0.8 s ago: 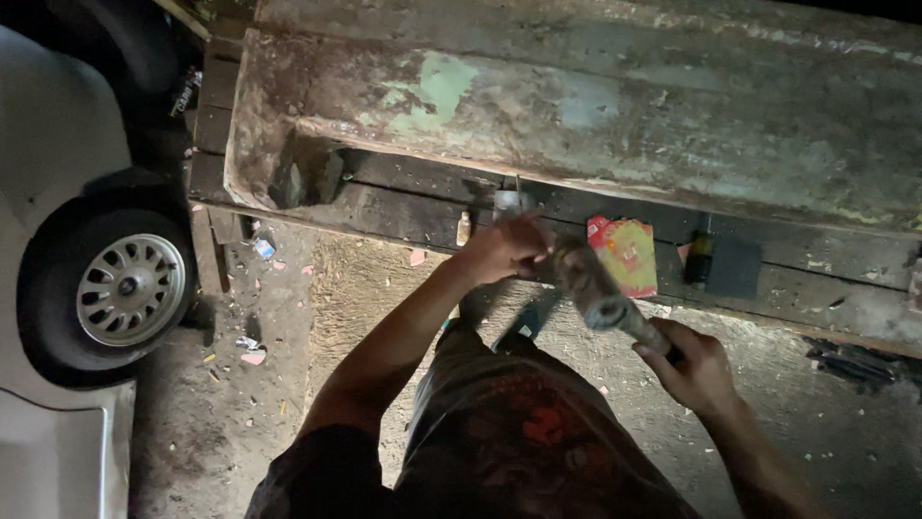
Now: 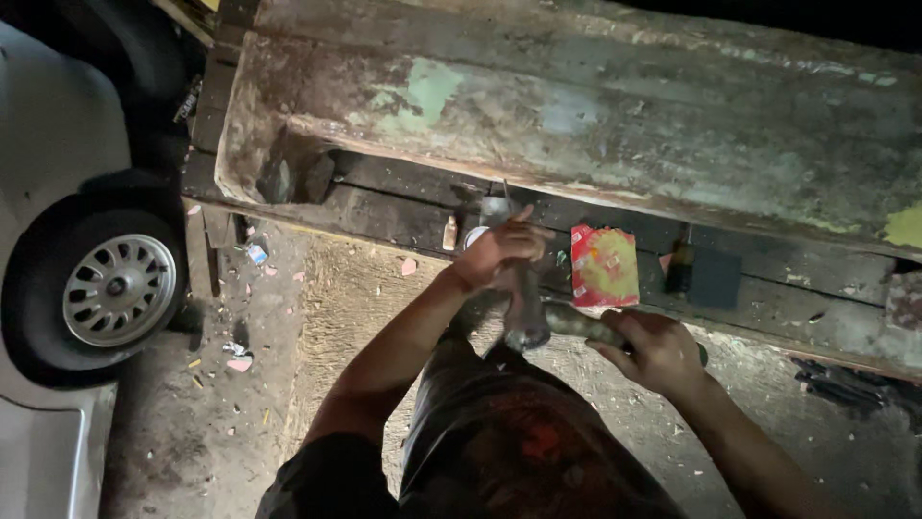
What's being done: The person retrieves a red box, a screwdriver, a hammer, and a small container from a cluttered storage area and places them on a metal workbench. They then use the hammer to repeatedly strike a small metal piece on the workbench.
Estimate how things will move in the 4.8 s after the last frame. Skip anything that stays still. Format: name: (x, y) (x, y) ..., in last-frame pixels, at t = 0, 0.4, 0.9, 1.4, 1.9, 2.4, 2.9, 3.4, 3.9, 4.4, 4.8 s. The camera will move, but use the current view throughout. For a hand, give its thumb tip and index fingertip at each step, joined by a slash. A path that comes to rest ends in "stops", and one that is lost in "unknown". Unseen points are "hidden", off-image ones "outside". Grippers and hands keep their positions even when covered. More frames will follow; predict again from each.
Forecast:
metal-headed hammer: (555, 317) (573, 303) (560, 312) (567, 304) (555, 310) (554, 311) (537, 318) (532, 328) (542, 317) stops
left hand: (531, 265)/(533, 257) (539, 263)/(546, 254) (537, 269)/(535, 256) (526, 275)/(538, 243) (524, 262)/(526, 246) stops

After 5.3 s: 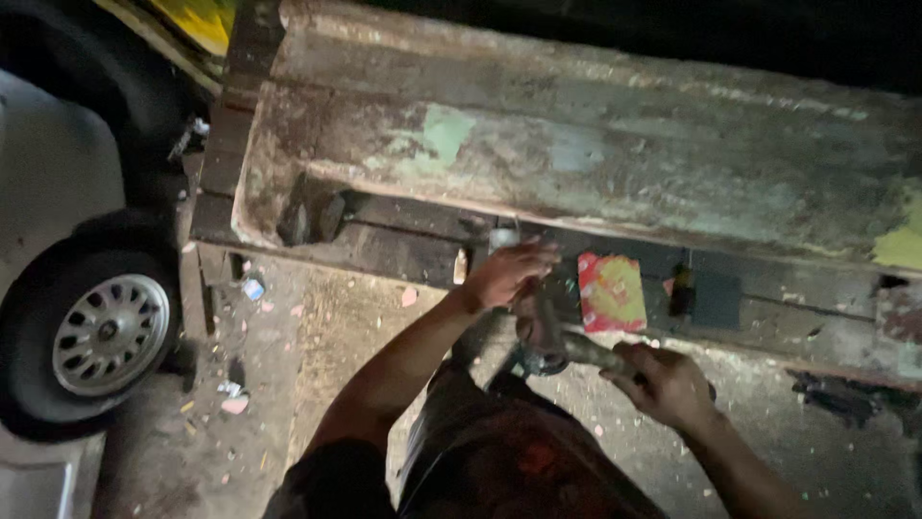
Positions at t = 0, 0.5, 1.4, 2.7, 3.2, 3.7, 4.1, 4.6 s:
metal-headed hammer: (568, 343) (576, 323) (561, 291) (500, 247) (496, 230) (484, 197) stops
screwdriver: (523, 252) (515, 251) (429, 263) (360, 262) (347, 245) (332, 233) stops
left hand: (545, 290)/(548, 269) (535, 272)/(537, 256) (441, 265)/(443, 254) (401, 279)/(391, 269) (394, 255)/(380, 249) (385, 242)/(368, 236) (391, 241)/(375, 238) (395, 239)/(386, 236)
right hand: (605, 375)/(613, 342) (611, 361)/(626, 337) (583, 330)/(595, 301) (513, 293)/(520, 294) (506, 273)/(509, 273) (501, 232)/(498, 228) stops

